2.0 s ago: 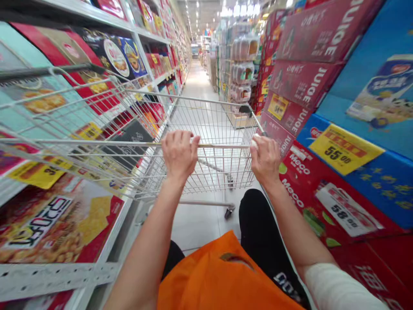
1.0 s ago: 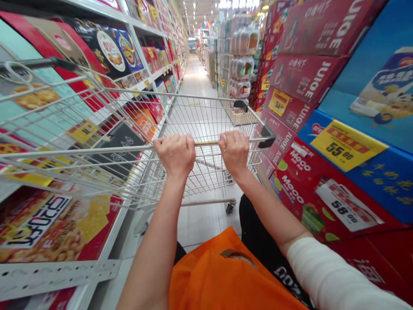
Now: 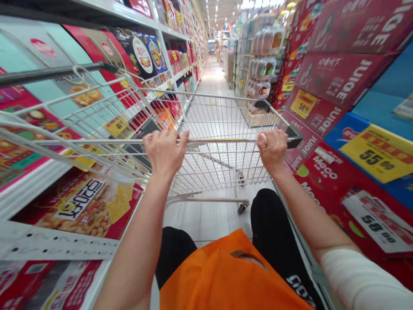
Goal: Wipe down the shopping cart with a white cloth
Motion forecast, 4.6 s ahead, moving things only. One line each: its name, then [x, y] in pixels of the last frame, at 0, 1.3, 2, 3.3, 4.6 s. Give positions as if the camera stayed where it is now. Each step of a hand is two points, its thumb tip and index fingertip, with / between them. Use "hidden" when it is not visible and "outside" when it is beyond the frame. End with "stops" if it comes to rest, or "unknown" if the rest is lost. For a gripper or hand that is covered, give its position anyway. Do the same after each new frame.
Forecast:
metal wire shopping cart: [194, 142] [186, 148] [188, 151] [177, 156] [171, 154]
white cloth: [263, 139] [254, 133] [251, 129] hidden [133, 171]
left hand: [188, 134]/[182, 145] [187, 138]/[189, 151] [152, 161]/[147, 166] [74, 182]/[73, 177] [81, 184]/[85, 180]
right hand: [261, 137]/[259, 140] [252, 129]/[248, 130] [249, 125]/[244, 129] [156, 153]/[162, 158] [127, 172]/[126, 160]

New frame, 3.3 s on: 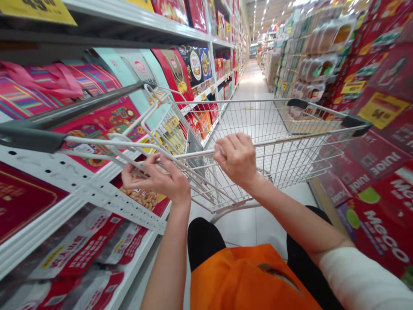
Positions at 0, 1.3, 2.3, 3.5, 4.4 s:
white cloth: hidden [196, 158] [205, 162] [200, 157] [225, 153]
left hand: [163, 159]/[160, 156] [166, 162]/[165, 160] [172, 161]/[170, 159] [172, 163]/[170, 161] unknown
right hand: [216, 146]/[217, 151] [192, 159]/[192, 148] [209, 175]/[197, 169] [206, 179]/[192, 170] [227, 171]/[218, 162]

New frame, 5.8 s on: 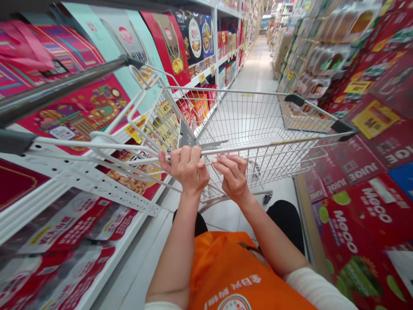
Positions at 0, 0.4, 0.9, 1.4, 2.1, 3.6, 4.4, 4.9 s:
metal wire shopping cart: [223, 142] [224, 142] [223, 144] [220, 147] [222, 144] [229, 141] [239, 137] [238, 139]
white cloth: [221, 157] [221, 157] [233, 161] [243, 158] [258, 158] [289, 151] [294, 147] [297, 147]
left hand: [204, 164]/[204, 156] [203, 165]/[202, 156] [204, 166]/[204, 156] [203, 166]/[204, 157] [203, 165]/[203, 157] [197, 164]/[197, 156] [221, 155]/[220, 144] [285, 144]/[280, 146]
right hand: [224, 171]/[212, 165] [230, 170]/[217, 164] [240, 170]/[228, 166] [248, 165]/[238, 163] [262, 161]/[255, 161] [290, 153]/[285, 156] [295, 152]/[290, 155] [302, 153]/[295, 149]

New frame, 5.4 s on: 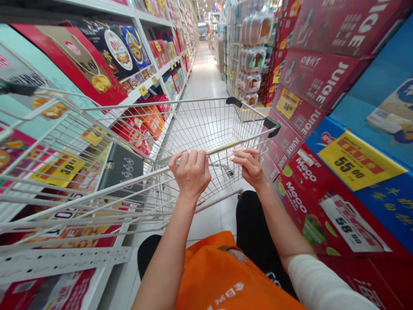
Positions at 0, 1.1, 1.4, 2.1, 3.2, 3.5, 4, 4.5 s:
white cloth: [236, 154] [262, 146] [265, 146] [274, 146] [259, 152] [257, 152] [256, 152] [250, 157]
right hand: [239, 158]/[231, 158] [264, 151]/[256, 151] [268, 149]/[261, 147] [271, 149]/[274, 143] [262, 151]/[263, 141] [260, 151]/[258, 143] [254, 155]/[251, 146] [253, 157]/[249, 148]

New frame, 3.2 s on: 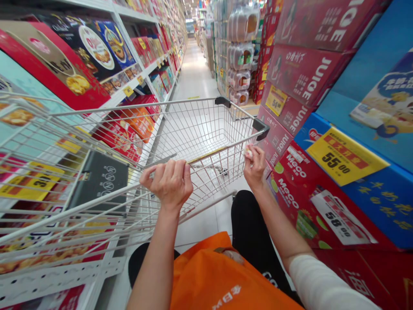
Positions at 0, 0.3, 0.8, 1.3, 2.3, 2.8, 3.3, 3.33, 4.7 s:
metal wire shopping cart: [158, 164] [157, 163] [156, 165] [154, 168] [148, 170] [144, 173] [136, 176] [136, 177] [131, 179]
white cloth: [249, 154] [247, 154] [246, 154] [240, 160] [241, 157] [228, 164] [205, 174] [204, 175] [187, 182]
left hand: [186, 165]/[187, 169] [186, 166]/[186, 169] [186, 167]/[185, 169] [186, 167]/[186, 170] [185, 167]/[185, 171] [184, 169]/[186, 168] [184, 185]/[179, 168] [181, 188]/[175, 172] [160, 211]/[150, 195]
right hand: [251, 153]/[252, 143] [250, 153]/[248, 144] [244, 158]/[240, 149] [242, 160]/[239, 150] [239, 161]/[236, 152] [229, 168]/[226, 157] [215, 176]/[208, 167] [213, 177]/[205, 169] [190, 188]/[180, 185]

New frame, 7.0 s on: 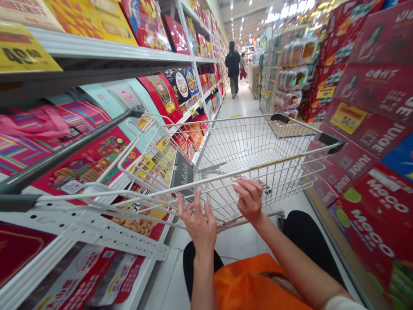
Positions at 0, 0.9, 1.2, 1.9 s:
white cloth: [237, 184] [221, 190] [220, 188] [184, 205]
left hand: [207, 203]/[199, 189] [193, 217]/[181, 205] [178, 213]/[168, 205] [192, 215]/[197, 212]
right hand: [241, 192]/[231, 189] [229, 196]/[217, 194] [225, 195]/[214, 192] [188, 212]/[178, 208]

